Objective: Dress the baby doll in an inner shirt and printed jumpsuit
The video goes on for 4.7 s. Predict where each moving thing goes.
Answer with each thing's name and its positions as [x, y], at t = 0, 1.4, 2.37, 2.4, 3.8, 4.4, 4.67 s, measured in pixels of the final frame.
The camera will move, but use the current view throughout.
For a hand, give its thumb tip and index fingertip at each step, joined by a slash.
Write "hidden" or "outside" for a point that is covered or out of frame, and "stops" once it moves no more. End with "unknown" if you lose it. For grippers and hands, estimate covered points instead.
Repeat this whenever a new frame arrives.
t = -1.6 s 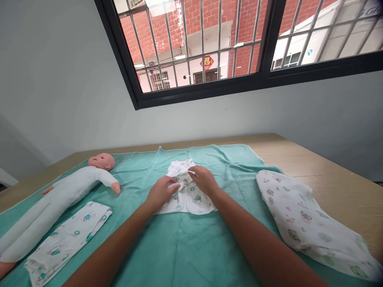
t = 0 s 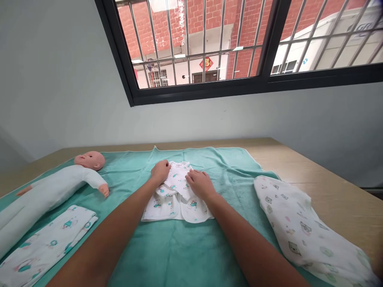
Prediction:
white baby shirt with teal print: [177, 195] [179, 195] [178, 192] [178, 191] [172, 201] [182, 200] [180, 203]
left hand: [169, 165]/[168, 168] [168, 166]/[167, 166] [165, 159]/[166, 160] [166, 160]/[168, 161] [162, 216]/[171, 199] [180, 201]/[185, 188] [182, 194]/[181, 180]
right hand: [187, 176]/[187, 182] [186, 164]/[186, 162] [186, 163]/[187, 160] [186, 163]/[187, 161] [189, 214]/[176, 208] [187, 214]/[181, 218] [189, 209]/[185, 215]

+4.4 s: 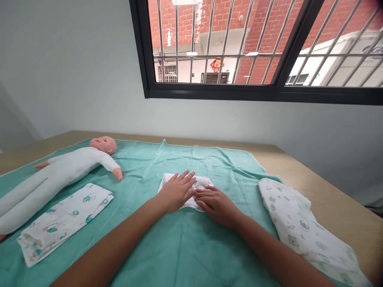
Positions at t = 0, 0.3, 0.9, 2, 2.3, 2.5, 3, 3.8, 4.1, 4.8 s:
white baby shirt with teal print: [194, 190] [191, 193] [186, 191] [191, 190] [190, 191] [189, 191] [184, 190] [48, 232] [61, 230] [80, 207]
left hand: [193, 191]/[196, 180] [193, 185]/[192, 173] [188, 194]/[187, 175] [171, 180]/[165, 177] [171, 181]/[168, 175] [171, 179]/[167, 168] [166, 175]/[168, 172] unknown
right hand: [199, 202]/[193, 206] [201, 199]/[197, 204] [190, 188]/[195, 176] [201, 175]/[204, 176] [200, 173]/[202, 172] [201, 179]/[202, 180] [202, 181]/[201, 177] [84, 190]/[78, 184] [64, 207]/[63, 198] [84, 220]/[95, 197]

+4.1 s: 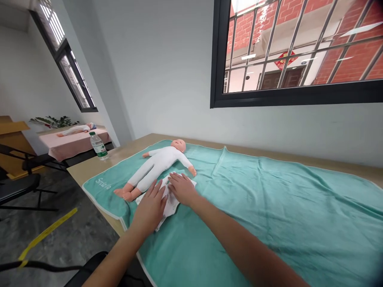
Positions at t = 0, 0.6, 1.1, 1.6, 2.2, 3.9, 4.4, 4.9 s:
white baby shirt with teal print: [169, 202] [189, 202] stops
left hand: [164, 198]/[166, 189] [168, 205]/[172, 194] [224, 221]/[223, 208] unknown
right hand: [170, 187]/[167, 180] [182, 201]/[183, 186] outside unknown

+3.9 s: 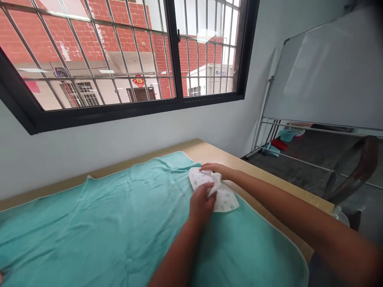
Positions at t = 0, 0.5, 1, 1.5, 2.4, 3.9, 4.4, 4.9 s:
white baby shirt with grey print: [215, 190] [212, 184] [217, 190] [214, 189] [128, 209] [126, 233] [125, 226] [122, 230]
left hand: [214, 193]/[215, 188] [215, 210]/[225, 196] [209, 201]/[212, 199] [198, 189]/[207, 188] [91, 204]/[92, 201] [85, 264]/[106, 238] [91, 227]/[97, 233] [89, 218]/[93, 228]
right hand: [209, 175]/[200, 172] [205, 169]/[196, 166] [197, 174]/[194, 177] [202, 173]/[200, 172] [147, 194]/[148, 195] [161, 224]/[148, 220] [147, 197]/[152, 201] [143, 207]/[145, 205]

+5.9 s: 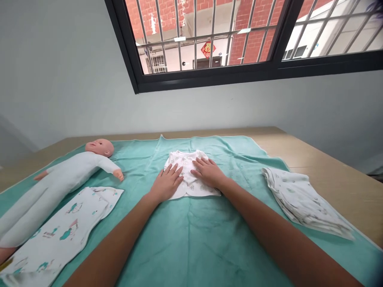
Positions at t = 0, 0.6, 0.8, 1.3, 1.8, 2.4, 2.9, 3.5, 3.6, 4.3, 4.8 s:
left hand: [181, 177]/[182, 167] [179, 164]/[178, 160] [178, 170]/[181, 162] [179, 168]/[182, 166] [142, 161]/[132, 154] [135, 161]/[133, 158] [158, 158]/[160, 154] [178, 168]/[175, 161] [185, 169]/[182, 161] [181, 168]/[179, 170] [149, 167]/[152, 159]
right hand: [192, 170]/[193, 162] [198, 164]/[200, 158] [193, 171]/[192, 161] [195, 170]/[187, 168] [248, 154]/[252, 146] [240, 154]/[243, 153] [243, 153]/[241, 150] [199, 165]/[198, 158] [195, 170]/[196, 160] [183, 184]/[184, 169] [185, 177]/[190, 180]

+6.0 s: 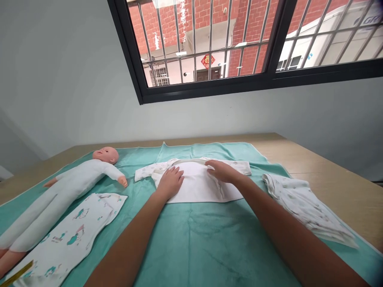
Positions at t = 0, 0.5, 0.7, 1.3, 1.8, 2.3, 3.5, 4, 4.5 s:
white baby shirt with grey print: [193, 181] [192, 181] [222, 186] stops
baby doll: [73, 183] [73, 183] [73, 183] [73, 183] [73, 179] [73, 177] [200, 175] [208, 171] [205, 170]
left hand: [183, 177]/[184, 173] [169, 170]/[168, 164] [161, 167]/[162, 162] unknown
right hand: [210, 169]/[206, 166] [208, 171]/[207, 164] [212, 164]/[211, 161] [159, 157]/[154, 160] [110, 152]/[103, 164] [102, 155]/[97, 159] unknown

